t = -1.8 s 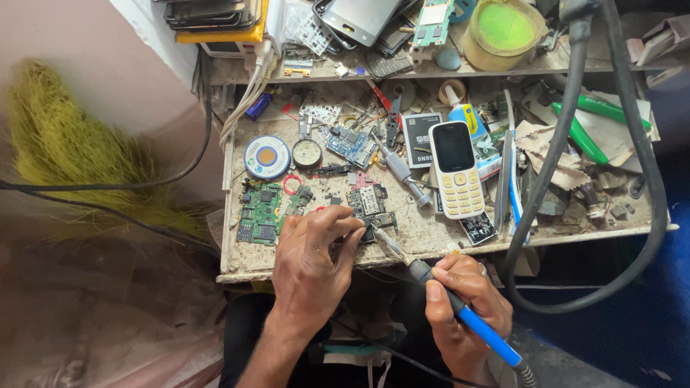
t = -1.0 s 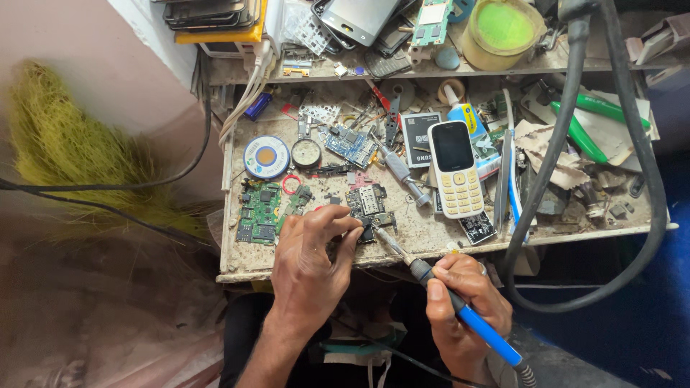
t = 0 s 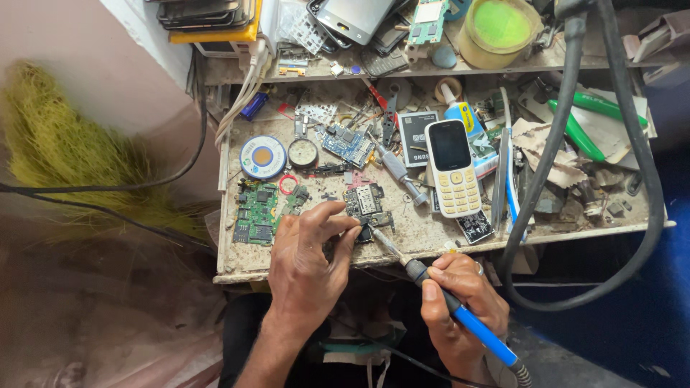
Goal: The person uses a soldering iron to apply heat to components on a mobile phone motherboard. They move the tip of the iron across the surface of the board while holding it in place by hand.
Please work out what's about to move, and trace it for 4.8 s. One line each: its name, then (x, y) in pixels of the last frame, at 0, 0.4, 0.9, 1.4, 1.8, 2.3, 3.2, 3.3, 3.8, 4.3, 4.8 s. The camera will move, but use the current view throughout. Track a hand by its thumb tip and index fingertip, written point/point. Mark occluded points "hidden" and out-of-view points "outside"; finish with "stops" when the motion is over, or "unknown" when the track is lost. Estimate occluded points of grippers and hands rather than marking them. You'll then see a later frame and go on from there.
left hand: (355, 229)/(339, 204) (353, 228)/(336, 200) (354, 229)/(335, 199) (353, 226)/(328, 192) stops

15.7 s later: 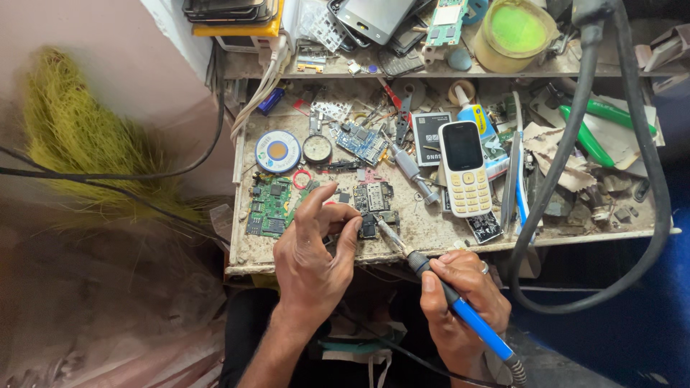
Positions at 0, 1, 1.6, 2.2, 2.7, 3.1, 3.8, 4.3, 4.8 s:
left hand: (357, 220)/(330, 184) (358, 221)/(330, 183) (358, 220)/(330, 182) (357, 220)/(329, 182) (357, 220)/(328, 181) (358, 221)/(328, 182) (350, 218)/(313, 186) (319, 215)/(279, 190) (323, 220)/(293, 193)

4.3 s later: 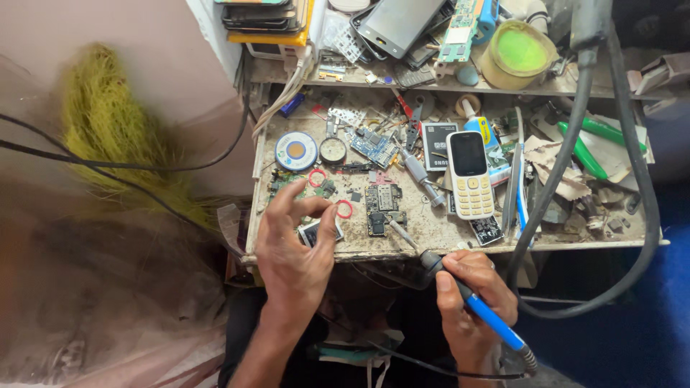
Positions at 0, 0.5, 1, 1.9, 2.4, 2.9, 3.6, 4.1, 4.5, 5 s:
blue-handled soldering iron: (464, 293) (462, 283) (474, 283) (484, 286) (468, 295) (458, 296) (479, 294) (500, 289) (490, 279) (476, 285)
black phone motherboard: (384, 208) (384, 208) (384, 208) (389, 223) (395, 221) stops
left hand: (334, 209)/(300, 181) (338, 214)/(315, 184) (340, 216)/(321, 182) (372, 232)/(362, 206) (375, 231)/(364, 209) (375, 230)/(364, 209) (374, 229)/(366, 203) (394, 241)/(372, 220) (384, 239)/(373, 207) (375, 232)/(370, 192)
right hand: (440, 272)/(449, 261) (441, 264)/(445, 252) (454, 267)/(458, 257) (467, 269)/(472, 259) (449, 276)/(457, 268) (438, 275)/(448, 269) (460, 276)/(468, 266) (482, 269)/(486, 262) (463, 266)/(475, 247) (448, 271)/(458, 256)

